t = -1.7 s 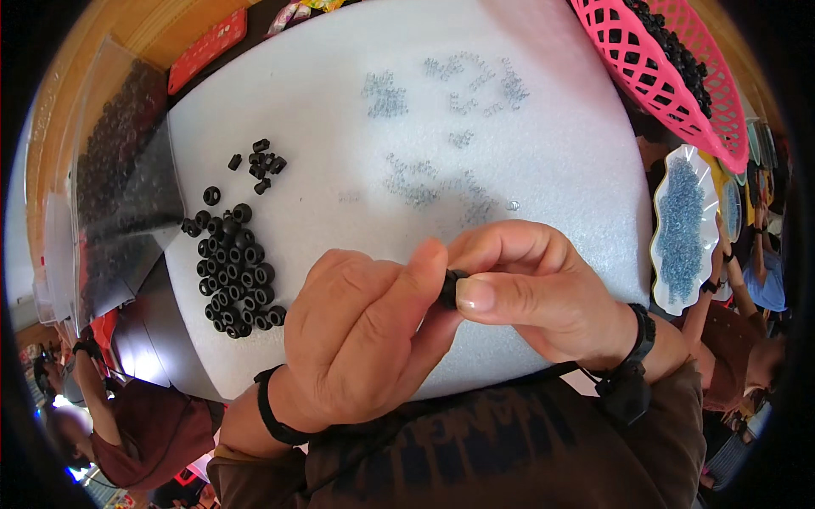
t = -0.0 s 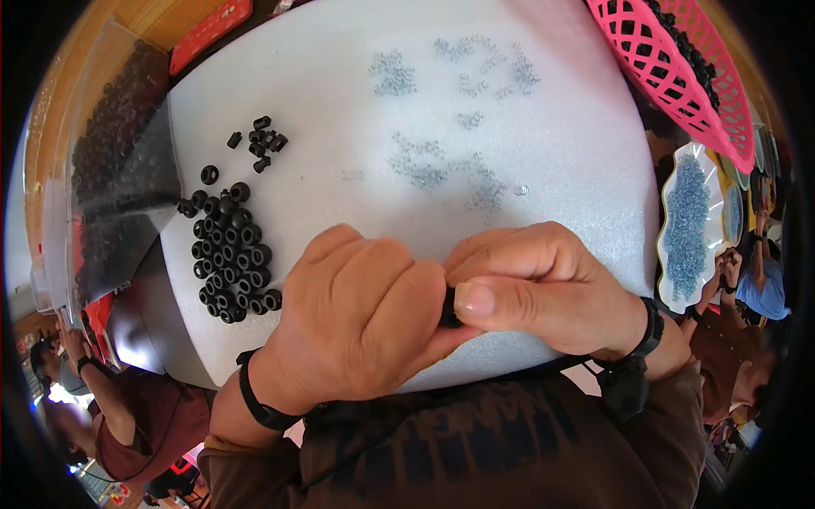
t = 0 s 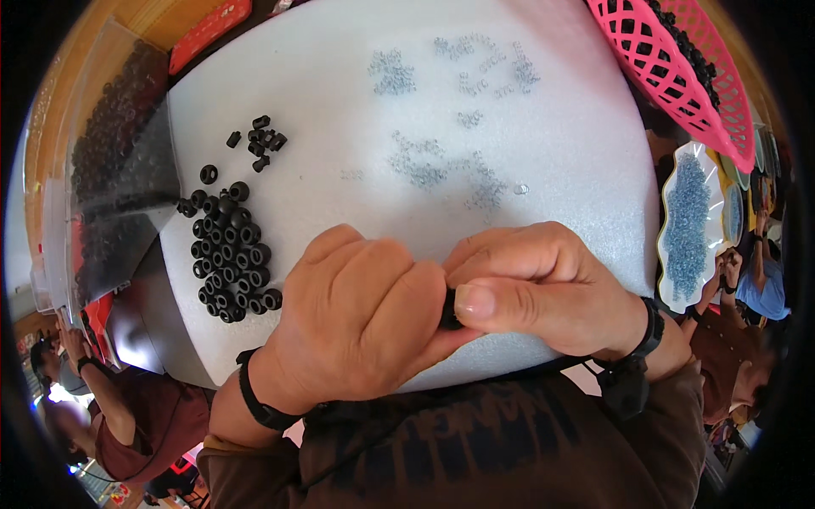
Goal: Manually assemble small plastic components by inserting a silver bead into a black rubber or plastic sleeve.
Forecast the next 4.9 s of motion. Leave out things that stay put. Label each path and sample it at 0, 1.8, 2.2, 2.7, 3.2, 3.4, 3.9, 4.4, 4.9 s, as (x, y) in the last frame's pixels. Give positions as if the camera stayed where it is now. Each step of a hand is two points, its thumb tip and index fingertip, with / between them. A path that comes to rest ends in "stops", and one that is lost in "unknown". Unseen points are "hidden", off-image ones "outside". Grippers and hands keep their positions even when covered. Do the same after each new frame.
black round cord lock with plunger: (450, 307) (469, 337) (467, 335) (456, 312) (457, 309) (462, 314) (462, 326) (465, 327) (475, 333)
left hand: (466, 304)/(416, 295) (481, 336)/(419, 326) (461, 311)/(437, 325) (466, 324)/(417, 293) (449, 313)/(415, 294) (448, 310)/(418, 292) (472, 333)/(423, 299) (476, 340)/(434, 308) (462, 312)/(438, 305)
right hand: (474, 292)/(446, 325) (474, 337)/(488, 336) (467, 320)/(474, 324) (466, 303)/(482, 311) (464, 304)/(475, 311) (461, 304)/(476, 308) (467, 302)/(481, 319) (481, 305)/(493, 325) (487, 298)/(485, 331)

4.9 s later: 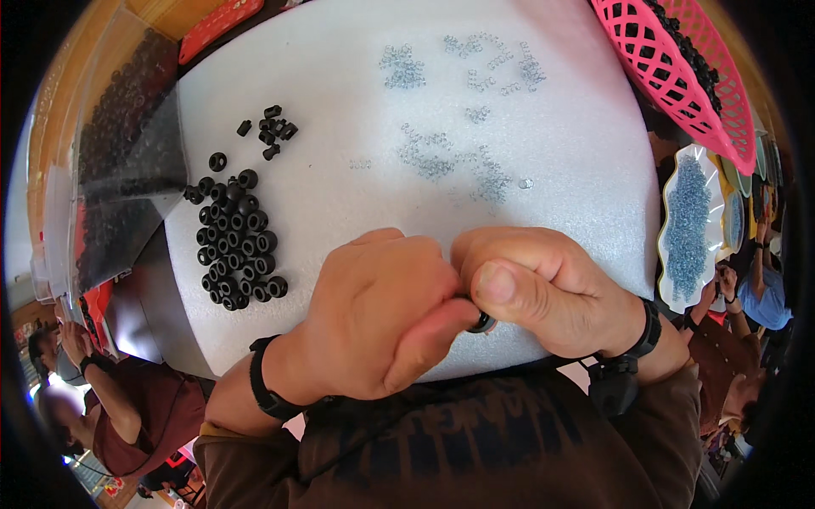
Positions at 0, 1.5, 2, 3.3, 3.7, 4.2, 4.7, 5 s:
black round cord lock with plunger: (480, 319) (435, 320) (751, 101) hidden hidden hidden hidden hidden
black round plastic sleeve: (218, 162) (218, 162) (218, 162) (397, 259) (411, 276) (400, 316) (445, 247) (443, 247)
small silver spring: (360, 164) (360, 164) (360, 164) (360, 164) (360, 164) (360, 164) (366, 168) (406, 234)
left hand: (467, 299)/(444, 292) (402, 296)/(409, 268) (432, 334)/(397, 347) (378, 285)/(353, 242) (379, 304)/(367, 280) (344, 306)/(328, 284) (348, 184)/(350, 164) (380, 245)/(377, 221)
right hand: (494, 280)/(490, 319) (472, 303)/(467, 309) unknown

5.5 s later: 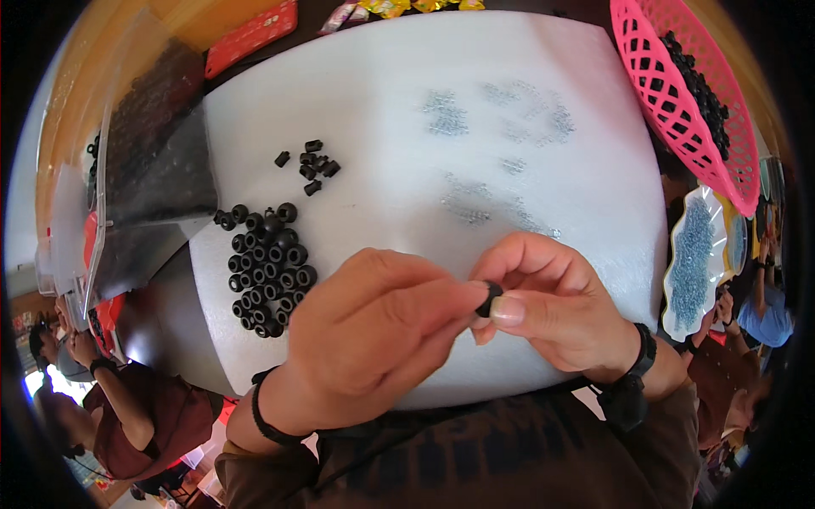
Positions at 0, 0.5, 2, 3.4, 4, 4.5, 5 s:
black round plastic sleeve: (489, 299) (484, 291) (506, 313) (493, 300) (490, 310) (481, 312) (471, 319)
small black plastic plunger: (283, 159) (283, 159) (486, 312) (477, 300) (479, 310) (472, 311) (466, 312)
left hand: (443, 314)/(464, 290) (455, 321)/(505, 294) (459, 321)/(476, 286) (452, 316)/(469, 274) (461, 326)/(482, 274) (447, 312)/(477, 276) (455, 314)/(459, 282)
right hand: (500, 311)/(479, 284) (511, 307)/(469, 271) (522, 342)/(517, 305) (483, 328)/(496, 297) (496, 337)/(505, 304) (498, 316)/(494, 301) (507, 295)/(457, 321)

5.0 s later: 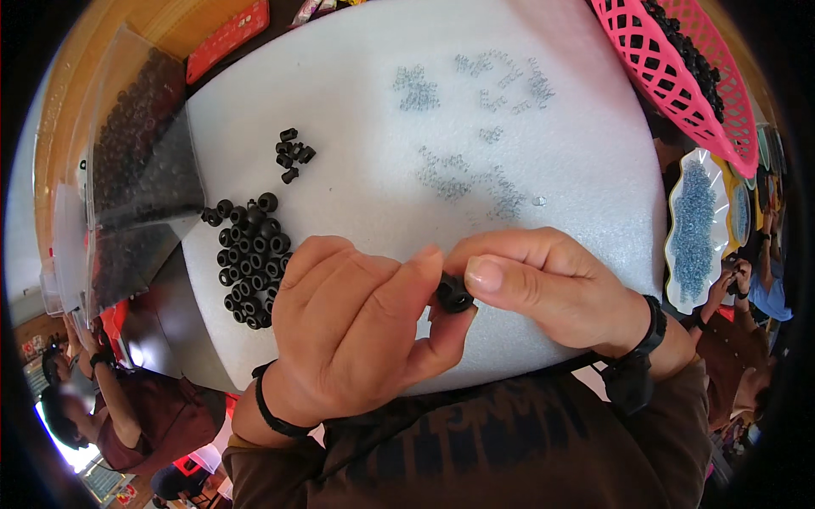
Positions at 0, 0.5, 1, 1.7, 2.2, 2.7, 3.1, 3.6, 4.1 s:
black round plastic sleeve: (455, 294) (456, 298) (460, 286) (472, 278) (468, 282) (452, 292) (451, 306) (452, 300) (449, 322)
small black plastic plunger: (444, 285) hidden hidden hidden (458, 269) (441, 289) (442, 303) hidden hidden
left hand: (436, 289)/(432, 253) (432, 289)/(438, 264) (450, 293)/(457, 252) (438, 285)/(452, 246) (460, 294)/(452, 252) (441, 296)/(406, 277) (461, 314)/(407, 289) (431, 300)/(410, 294) (437, 322)/(405, 312)
right hand: (484, 263)/(438, 295) (472, 285)/(451, 327) (477, 279)/(443, 308) (473, 297)/(453, 266) (485, 282)/(444, 291) (474, 293)/(436, 302) (477, 298)/(430, 317) (469, 300)/(441, 321) (468, 313)/(465, 343)

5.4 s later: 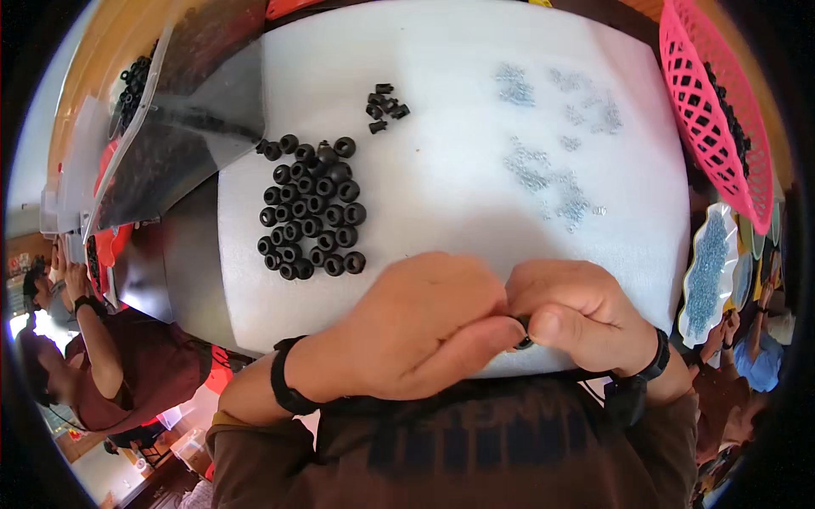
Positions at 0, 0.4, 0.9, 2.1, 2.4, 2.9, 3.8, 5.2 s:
black round plastic sleeve: (271, 150) (271, 150) (271, 150) (508, 302) (478, 344) (456, 366) (551, 259) (526, 325)
small silver spring: hidden hidden hidden hidden hidden hidden (591, 242) (516, 322)
left hand: (505, 349)/(486, 326) (480, 332)/(468, 330) (252, 173)/(251, 165) (504, 315)/(497, 309) (474, 194)/(470, 189) (522, 192)/(532, 171) (573, 244)/(577, 213) (248, 182)/(260, 150)

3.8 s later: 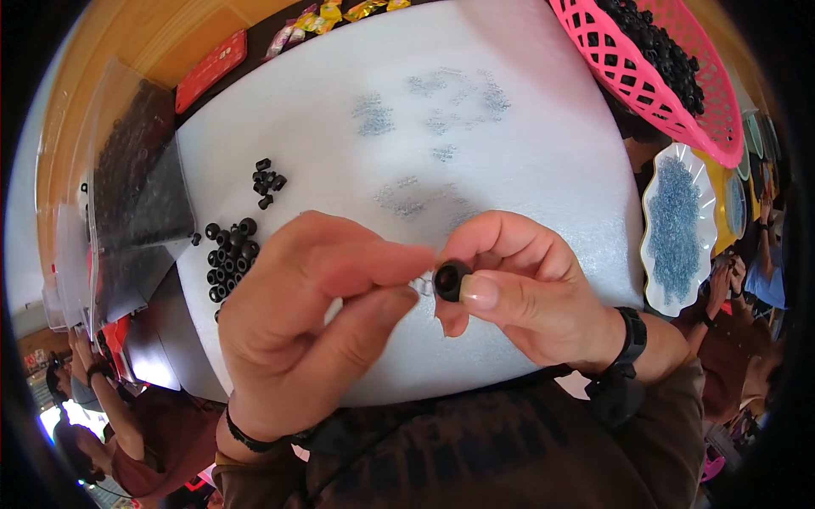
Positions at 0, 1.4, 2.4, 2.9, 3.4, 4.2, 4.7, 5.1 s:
black round plastic sleeve: (451, 281) (395, 365) (418, 298) (411, 281) (421, 270) (421, 281) (416, 288) (422, 286)
small silver spring: (425, 282) (386, 364) (389, 303) hidden hidden (398, 286) hidden hidden
small black plastic plunger: (196, 238) hidden (309, 304) (355, 272) (371, 278) (367, 295) (373, 293) (381, 290)
left hand: (397, 293)/(402, 256) (197, 267)/(197, 239) (298, 312)/(303, 285) (353, 282)/(343, 275) (361, 291)/(353, 268) (358, 320)/(342, 296) (362, 310)/(347, 291) (365, 307)/(352, 285)
right hand: (482, 291)/(443, 262) (401, 374)/(376, 358) (410, 316)/(377, 289) (397, 302)/(371, 269) (401, 297)/(386, 265) (407, 313)/(387, 269) (402, 312)/(382, 274) (402, 309)/(385, 275)

